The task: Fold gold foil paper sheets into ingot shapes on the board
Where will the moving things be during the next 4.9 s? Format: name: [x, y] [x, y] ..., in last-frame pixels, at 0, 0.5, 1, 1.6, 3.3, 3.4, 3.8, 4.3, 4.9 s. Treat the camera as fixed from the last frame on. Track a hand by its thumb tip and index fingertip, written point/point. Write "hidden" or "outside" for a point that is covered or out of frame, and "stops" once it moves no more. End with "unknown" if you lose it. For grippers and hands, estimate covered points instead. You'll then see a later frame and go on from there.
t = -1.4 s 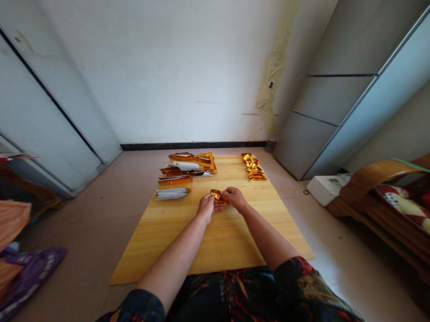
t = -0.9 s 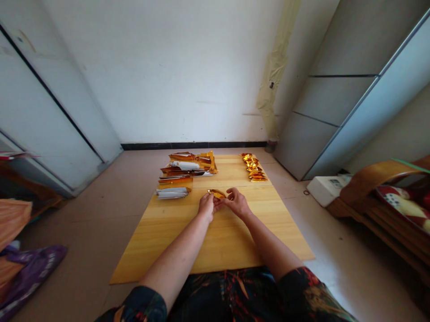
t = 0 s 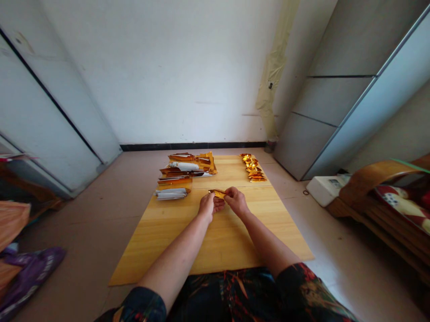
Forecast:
gold foil paper ingot: [218, 194] [219, 194] [219, 194] [220, 194] hidden [224, 192] [222, 193] [224, 192] [228, 191]

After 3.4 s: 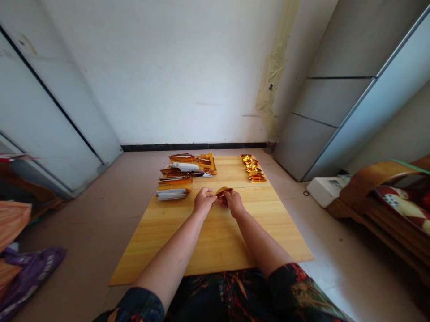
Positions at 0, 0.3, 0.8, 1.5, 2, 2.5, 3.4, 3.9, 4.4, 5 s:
gold foil paper ingot: [224, 192] [222, 193] [224, 193] [227, 192] [235, 193] [261, 186] [257, 184] stops
left hand: [218, 197]/[213, 192] [217, 197]/[214, 194] [220, 196]/[217, 192] [219, 197]/[218, 192] [228, 196]/[224, 191] [225, 201]/[221, 194] [226, 201]/[222, 197] [226, 202]/[223, 198] [243, 190]/[251, 184] [251, 192]/[253, 184]
right hand: [224, 193]/[221, 193] [223, 193]/[219, 196] [225, 193]/[220, 196] [230, 193]/[232, 194] [239, 192]/[241, 195] [265, 186]/[266, 186] [260, 181]/[263, 183] [263, 187]/[262, 183] [268, 186]/[263, 181] [265, 189]/[260, 185]

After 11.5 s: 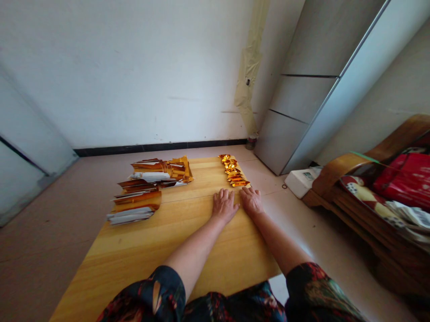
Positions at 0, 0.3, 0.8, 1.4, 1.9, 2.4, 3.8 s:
gold foil paper ingot: [241, 185] [241, 184] [239, 187] [217, 207] [203, 212] [201, 215] [203, 217]
left hand: [238, 204]/[234, 192] [237, 204]/[233, 193] [230, 194]/[231, 184] [211, 206]/[210, 207] [195, 212]/[191, 212] [193, 215]/[190, 216] [200, 220]/[201, 224]
right hand: [240, 198]/[239, 195] [249, 190]/[245, 189] [245, 193]/[239, 193] [225, 208]/[223, 204] [205, 219]/[204, 216] [203, 214]/[205, 214] [205, 219]/[204, 218]

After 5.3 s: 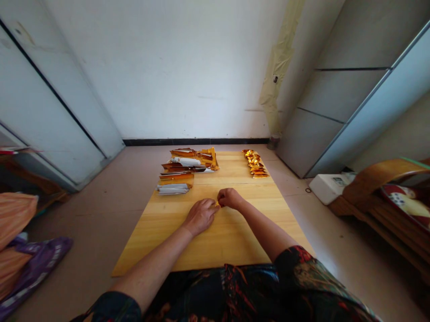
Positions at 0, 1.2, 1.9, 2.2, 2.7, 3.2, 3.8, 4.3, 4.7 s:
gold foil paper ingot: [217, 204] [214, 207] [220, 200] [221, 199] [221, 195] stops
left hand: [213, 212]/[221, 209] [212, 214]/[217, 210] [216, 201]/[219, 201] [217, 200]/[218, 200] [217, 196]/[217, 189] [217, 196]/[217, 188] [217, 196]/[215, 185] [219, 194]/[217, 193] [219, 193]/[218, 195]
right hand: [223, 203]/[218, 201] [219, 204]/[220, 199] [224, 202]/[223, 200] [227, 203]/[224, 202] [224, 196]/[224, 199] [224, 195]/[224, 197] [224, 194]/[224, 197] stops

